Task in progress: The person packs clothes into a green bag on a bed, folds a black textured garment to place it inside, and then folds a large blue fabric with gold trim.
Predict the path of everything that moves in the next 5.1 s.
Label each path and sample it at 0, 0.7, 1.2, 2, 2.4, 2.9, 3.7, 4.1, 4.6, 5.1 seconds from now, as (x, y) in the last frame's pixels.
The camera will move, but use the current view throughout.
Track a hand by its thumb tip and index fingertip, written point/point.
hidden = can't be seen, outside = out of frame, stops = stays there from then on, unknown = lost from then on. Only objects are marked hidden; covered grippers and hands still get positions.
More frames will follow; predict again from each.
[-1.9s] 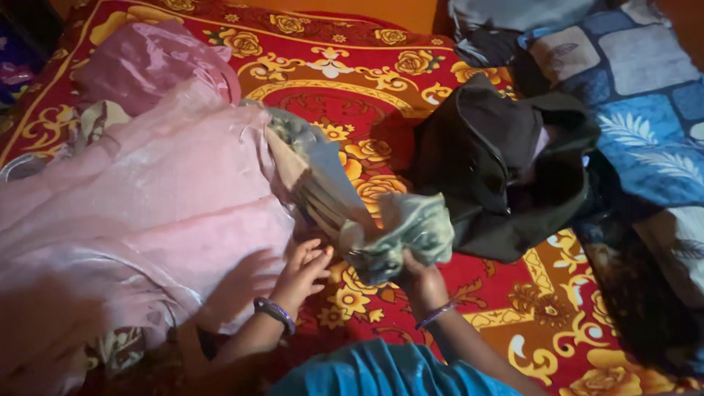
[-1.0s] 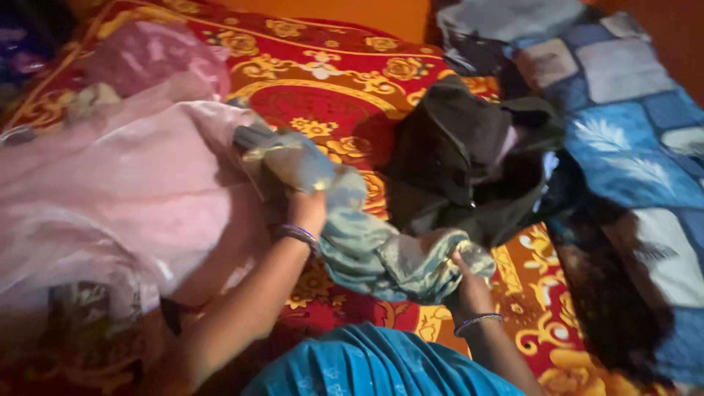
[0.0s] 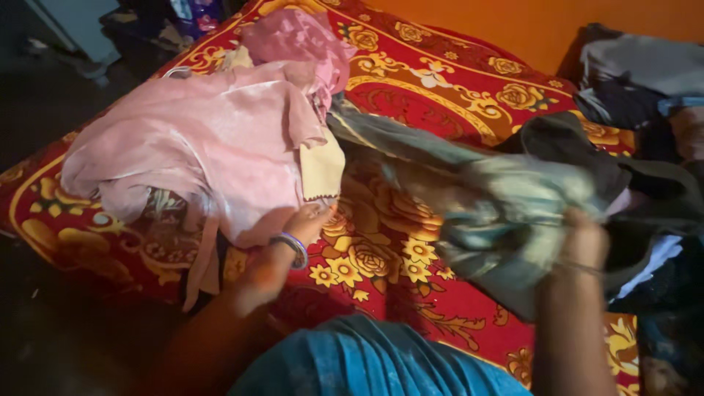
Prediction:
blue sheer fabric with gold trim: (489, 204) (466, 228) (491, 244) (395, 189) (454, 201) (590, 270) (453, 203) (463, 231) (589, 289) (485, 208)
left hand: (335, 207)/(328, 214) (362, 190)/(359, 199) (402, 180)/(394, 180) (446, 247)/(443, 246) (409, 212)/(411, 222) (380, 173)/(379, 195) (486, 283)/(495, 280) (439, 222)/(436, 235) (395, 152)/(408, 164) (494, 254)/(501, 254)
right hand: (565, 208)/(555, 200) (538, 269)/(536, 258) (641, 325)/(643, 324) (444, 182)/(413, 184) (538, 203)/(532, 205) unknown

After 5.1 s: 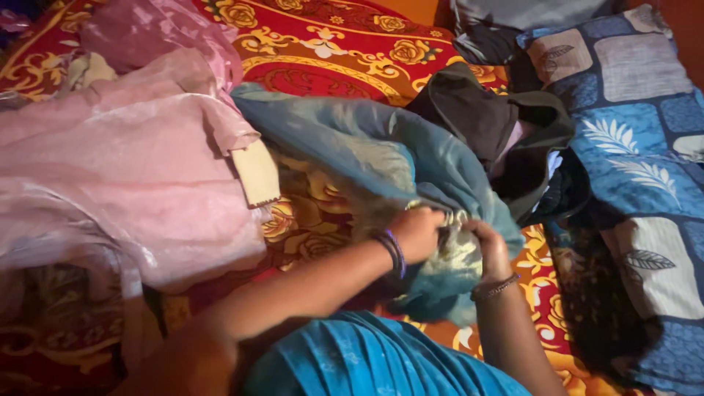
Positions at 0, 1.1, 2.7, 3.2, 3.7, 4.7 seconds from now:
blue sheer fabric with gold trim: (418, 181) (514, 243) hidden (542, 238) (417, 234) outside
left hand: (436, 224)/(442, 221) (285, 116)/(301, 126) (373, 174)/(393, 183) (334, 111)/(336, 115) (517, 313)/(499, 290) (388, 366)/(394, 345)
right hand: (481, 222)/(459, 220) (637, 275)/(623, 264) unknown

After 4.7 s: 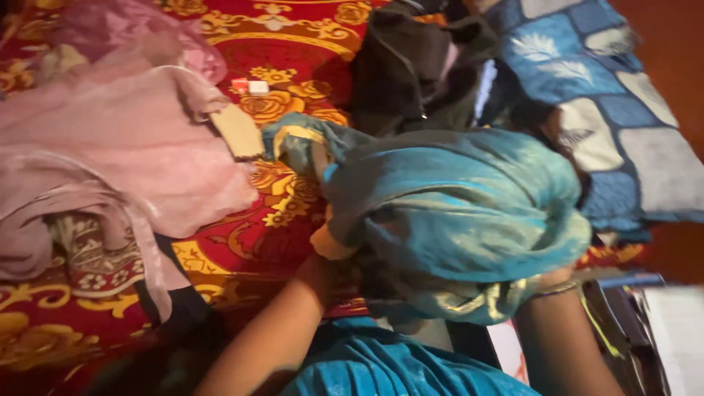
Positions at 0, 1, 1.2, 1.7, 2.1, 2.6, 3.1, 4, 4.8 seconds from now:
blue sheer fabric with gold trim: (445, 215) (530, 260) (534, 262) (492, 273) (444, 269) (437, 377) (377, 316) (385, 325) (413, 292)
left hand: (392, 209)/(394, 202) (408, 304)/(429, 266) (411, 219)/(406, 218) (503, 207)/(520, 208) (460, 232)/(469, 226) (479, 320)/(455, 317) (340, 279)/(341, 263) (334, 283)/(315, 249) outside
right hand: (549, 212)/(524, 195) (614, 235)/(575, 215) (599, 230)/(564, 212) (470, 265)/(457, 271) (417, 297)/(409, 286) (467, 251)/(420, 248) (470, 329)/(477, 319) (511, 287)/(503, 271) (325, 274)/(338, 221)

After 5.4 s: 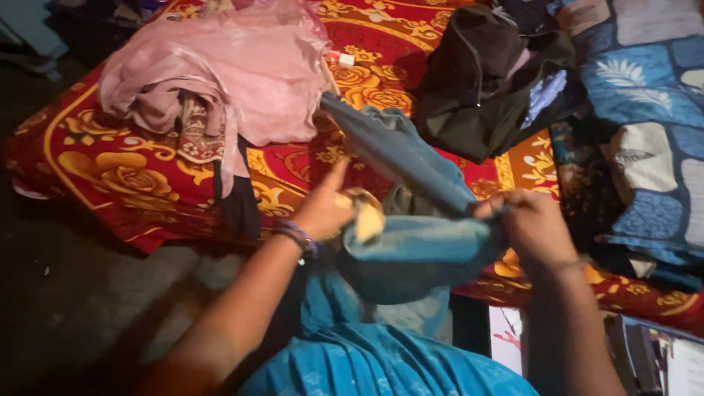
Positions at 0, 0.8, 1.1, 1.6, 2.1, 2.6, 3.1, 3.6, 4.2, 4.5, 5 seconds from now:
blue sheer fabric with gold trim: (407, 225) (411, 234) (395, 232) (413, 245) (405, 231) (389, 230) (355, 221) (378, 248) (374, 213) (319, 231) (395, 218)
left hand: (354, 206)/(349, 166) (399, 230)/(413, 225) (365, 219)/(374, 214) (295, 138)/(290, 136) (373, 149)/(376, 146) (371, 178)/(367, 175) (255, 110)/(250, 108) (320, 182)/(318, 159) (331, 132)/(340, 124) (78, 54)/(81, 26) (342, 236)/(344, 196)
right hand: (496, 214)/(480, 215) (395, 225)/(391, 228) (463, 247)/(456, 254) (590, 271)/(588, 268) (466, 272)/(464, 251) (417, 225)/(420, 203) (482, 222)/(476, 215) (477, 213)/(471, 214) (357, 280)/(364, 270) (445, 277)/(453, 261) (347, 210)/(350, 211)

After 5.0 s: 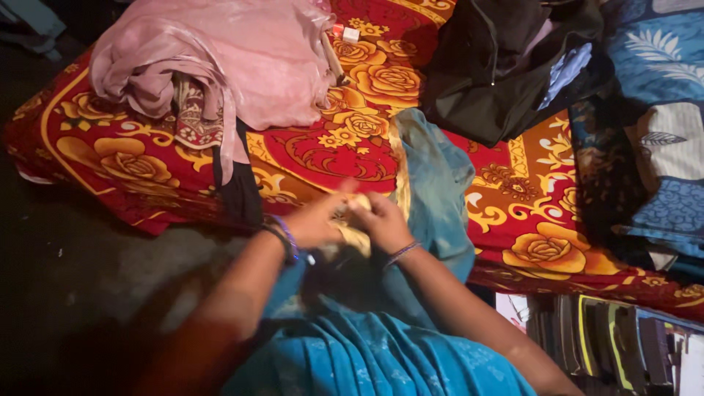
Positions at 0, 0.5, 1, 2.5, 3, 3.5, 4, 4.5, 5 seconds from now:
blue sheer fabric with gold trim: (407, 215) (368, 239) (317, 224) (407, 244) (417, 246) (424, 266) (450, 276) (445, 288) (430, 273)
left hand: (352, 235)/(354, 192) (306, 198)/(316, 188) (173, 108)/(163, 66) (405, 191)/(422, 178) (436, 190)/(432, 178) (448, 237)/(444, 203) (391, 265)/(381, 259) (447, 258)/(442, 239) (414, 239)/(413, 231)
right hand: (356, 206)/(359, 207) (399, 224)/(403, 217) (395, 227)/(402, 205) (437, 212)/(439, 188) (463, 216)/(466, 198) (451, 221)/(454, 216) (543, 210)/(544, 207) (483, 226)/(485, 218) (485, 228)/(488, 220)

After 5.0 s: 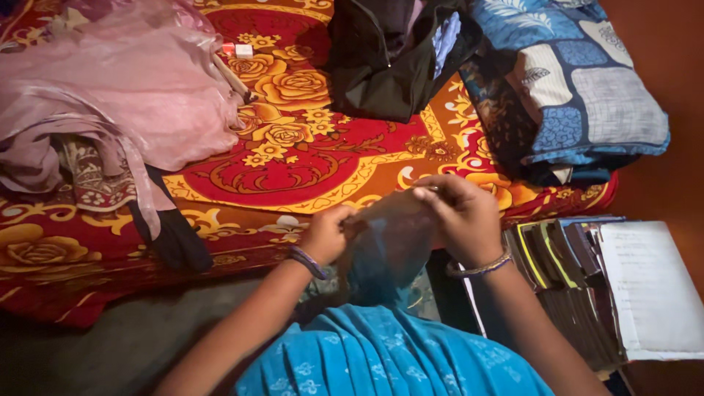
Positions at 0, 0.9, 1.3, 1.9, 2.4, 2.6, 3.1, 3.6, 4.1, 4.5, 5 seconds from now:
blue sheer fabric with gold trim: (385, 251) (386, 240) (396, 223) (409, 262) (408, 258) (409, 259) (412, 260) (397, 246) (404, 267) (407, 271) (412, 268)
left hand: (364, 226)/(361, 219) (287, 198)/(289, 191) (328, 135)/(324, 133) (409, 185)/(404, 180) (409, 216)/(407, 209) (402, 230)/(395, 223) (351, 263)/(357, 256) (311, 184)/(306, 187) (403, 214)/(402, 210) (406, 220)/(406, 216) (388, 248)/(382, 245)
right hand: (417, 195)/(418, 188) (518, 188)/(517, 182) (554, 173)/(552, 168) (417, 217)/(416, 189) (421, 217)/(421, 205) (432, 213)/(430, 202) (472, 195)/(474, 184) (504, 200)/(508, 192) (415, 226)/(413, 199) (408, 233)/(399, 216) (440, 208)/(441, 198)

